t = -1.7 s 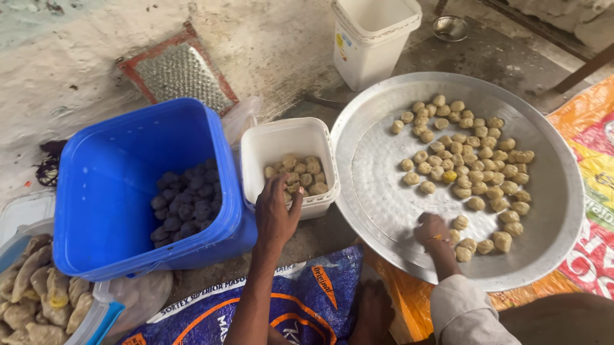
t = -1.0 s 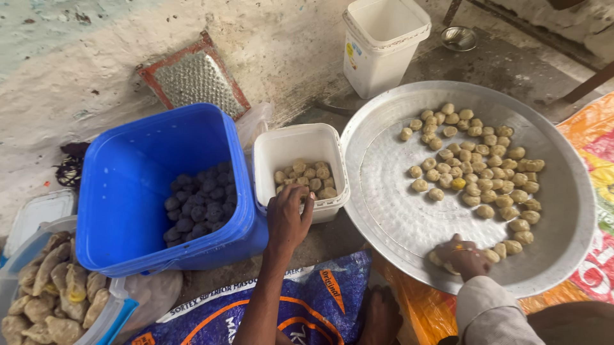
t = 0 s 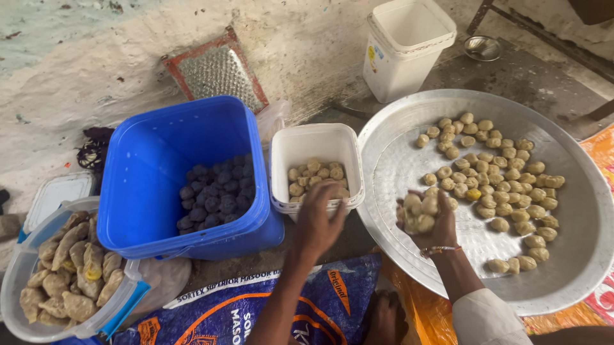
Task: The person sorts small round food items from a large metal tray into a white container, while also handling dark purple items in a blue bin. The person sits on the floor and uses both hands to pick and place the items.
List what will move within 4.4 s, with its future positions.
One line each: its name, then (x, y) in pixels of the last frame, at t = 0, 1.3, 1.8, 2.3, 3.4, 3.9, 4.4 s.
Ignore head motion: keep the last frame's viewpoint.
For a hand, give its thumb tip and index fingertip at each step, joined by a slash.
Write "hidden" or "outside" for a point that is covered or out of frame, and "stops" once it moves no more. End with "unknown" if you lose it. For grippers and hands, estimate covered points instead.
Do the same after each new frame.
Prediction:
handful of round beige dumplings: (419, 212) (288, 146) (217, 131) (217, 149) (215, 170) hidden hidden
small bunch of round beige dumplings: hidden (260, 168) (166, 153) (186, 175) hidden hidden hidden
left hand: (346, 199)/(340, 187) (243, 146)/(250, 137) (183, 148)/(168, 152) (199, 178)/(182, 169) (215, 192)/(203, 170) (207, 192)/(197, 169) (210, 196)/(200, 170)
right hand: (440, 191)/(408, 191) (304, 125)/(296, 116) (202, 136)/(197, 116) (216, 157)/(205, 143) (214, 185)/(212, 161) (225, 172)/(219, 160) (229, 164)/(225, 154)

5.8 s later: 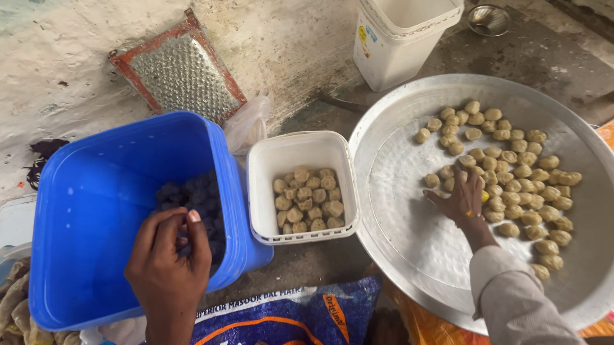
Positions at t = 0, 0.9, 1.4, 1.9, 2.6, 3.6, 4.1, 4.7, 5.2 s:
handful of round beige dumplings: (445, 179) (440, 206) (396, 227) (451, 216) (472, 209) (322, 199) (358, 188) (352, 170) (351, 175)
round beige dumpling: hidden (416, 217) (418, 180) stops
left hand: (193, 214)/(189, 218) (198, 212)/(194, 219) (192, 212)/(188, 220) (191, 213)/(186, 224) (194, 219)/(190, 223) (294, 206)/(289, 172) (294, 203)/(284, 169) (291, 195)/(276, 166) (293, 196)/(278, 174)
right hand: (426, 196)/(454, 167) (423, 203)/(448, 183) (385, 232)/(394, 211) (433, 217)/(446, 209) (488, 201)/(465, 197) (318, 167)/(302, 178) (367, 160)/(348, 172) (340, 150)/(352, 148) (346, 163)/(346, 160)

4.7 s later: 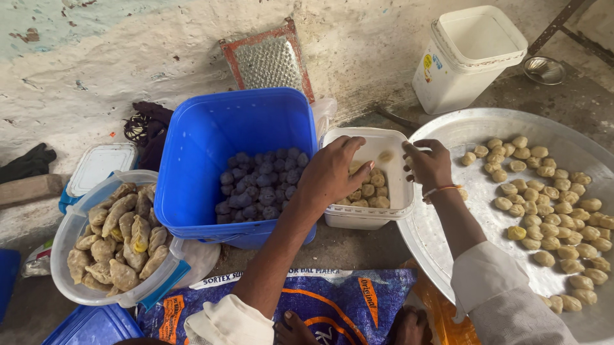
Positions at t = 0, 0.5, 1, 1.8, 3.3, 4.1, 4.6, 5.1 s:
handful of round beige dumplings: (411, 165) (413, 166) (392, 170) hidden hidden hidden hidden hidden
yellow-stained round dumpling: (516, 233) (516, 233) (516, 233) (516, 233) (473, 214) (440, 213) (471, 187) (411, 172)
left hand: (372, 165)/(362, 140) (373, 165)/(362, 147) (373, 164)/(362, 147) (371, 161)/(360, 143) (374, 167)/(365, 152) (371, 165)/(362, 151) stops
right hand: (405, 145)/(413, 147) (412, 154)/(410, 153) (403, 140)/(389, 152) (479, 271)/(492, 269) (465, 218)/(473, 210) (433, 214)/(439, 206) (489, 177)/(460, 164) (400, 174)/(393, 158)

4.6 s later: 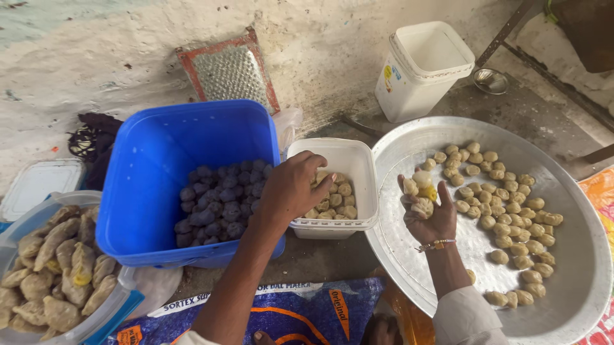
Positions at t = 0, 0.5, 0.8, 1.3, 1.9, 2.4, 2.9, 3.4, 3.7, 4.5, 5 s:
yellow-stained round dumpling: (428, 193) (372, 182) (350, 189) (362, 168) (346, 191) (335, 207) stops
handful of round beige dumplings: hidden hidden hidden hidden hidden hidden hidden (509, 289) (458, 267) (448, 259) (446, 280)
right hand: (443, 182)/(417, 170) (361, 183)/(355, 168) (335, 195)/(333, 175) (348, 174)/(350, 170) (351, 192)/(359, 173) (359, 161)/(359, 151) (430, 183)/(429, 179) (481, 272)/(499, 286) (449, 260)/(470, 264) (442, 252)/(455, 251) (440, 253)/(462, 247)

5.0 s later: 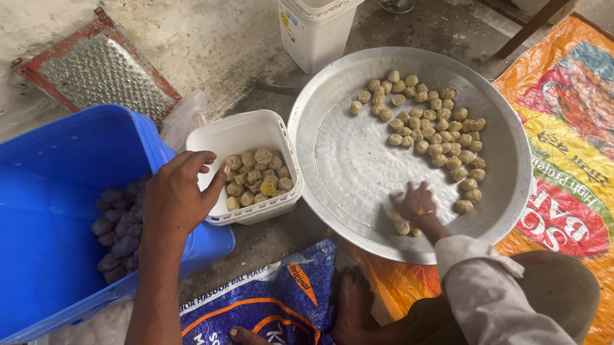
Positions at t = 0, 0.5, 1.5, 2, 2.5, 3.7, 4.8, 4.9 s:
handful of round beige dumplings: (404, 220) (402, 219) (387, 223) (372, 226) (391, 182) (264, 149) (278, 133) (272, 140)
right hand: (391, 198)/(411, 185) (431, 197)/(456, 180) (373, 226)/(381, 224) (360, 227)/(365, 221) (391, 159)/(381, 163) (248, 162)/(255, 138) (272, 112)/(262, 124) (258, 119)/(253, 131)

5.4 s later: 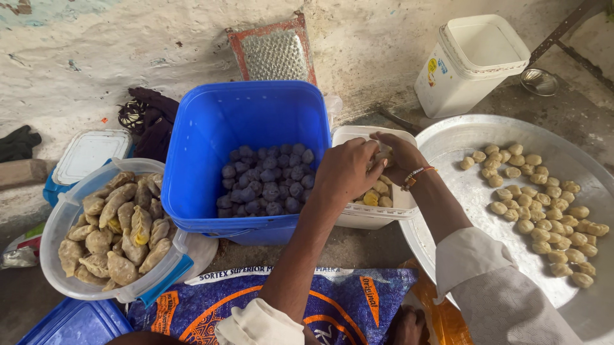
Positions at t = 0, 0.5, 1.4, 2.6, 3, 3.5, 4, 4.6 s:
handful of round beige dumplings: hidden hidden hidden (558, 256) (543, 252) (513, 245) (483, 208) (476, 182)
left hand: (385, 161)/(372, 155) (385, 161)/(373, 154) (378, 161)/(369, 150) (373, 177)/(373, 166) (372, 260)/(370, 246) (414, 279)/(411, 265) (437, 203)/(462, 210) (455, 167)/(486, 166)
right hand: (378, 138)/(370, 137) (380, 169)/(374, 161) (452, 121)/(427, 132) (535, 252)/(556, 247) (510, 246)/(538, 244) (504, 241)/(515, 237) (478, 226)/(477, 198) (600, 212)/(600, 156)

